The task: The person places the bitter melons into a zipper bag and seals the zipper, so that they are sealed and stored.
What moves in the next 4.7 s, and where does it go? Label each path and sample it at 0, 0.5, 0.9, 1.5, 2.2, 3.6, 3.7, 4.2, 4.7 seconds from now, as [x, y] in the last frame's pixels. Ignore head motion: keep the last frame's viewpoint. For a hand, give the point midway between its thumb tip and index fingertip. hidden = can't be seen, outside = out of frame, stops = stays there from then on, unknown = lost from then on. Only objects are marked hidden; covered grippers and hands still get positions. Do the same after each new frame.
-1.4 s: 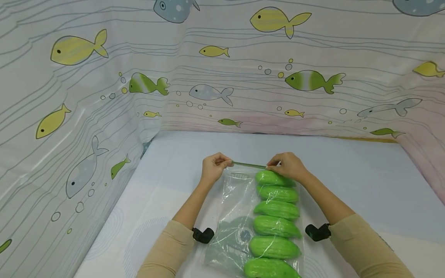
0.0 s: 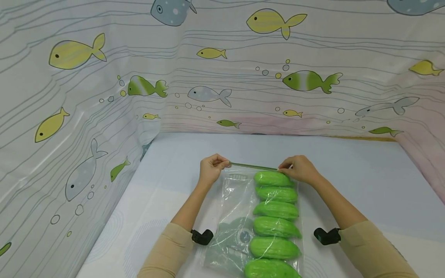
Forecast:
clear zipper bag of green bitter melons: [258, 222] [257, 222] [257, 222] [258, 223] [258, 223] [258, 221] [258, 220] [260, 213] [264, 205]
left hand: [225, 163] [223, 164] [223, 164] [223, 164] [223, 164] [223, 162] [224, 161] [227, 162] [233, 171]
right hand: [276, 171] [277, 172] [278, 172] [282, 172] [288, 173] [293, 174] [293, 173] [295, 169] [298, 163]

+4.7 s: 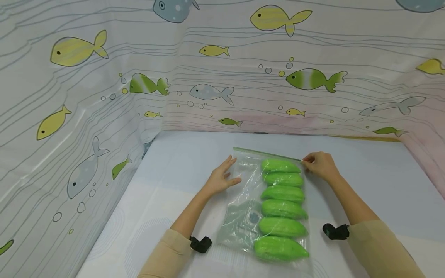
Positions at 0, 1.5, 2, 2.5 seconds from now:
clear zipper bag of green bitter melons: [266, 205] [268, 196] [267, 192] [267, 191]
right hand: [300, 163] [303, 150] [297, 149] [294, 165]

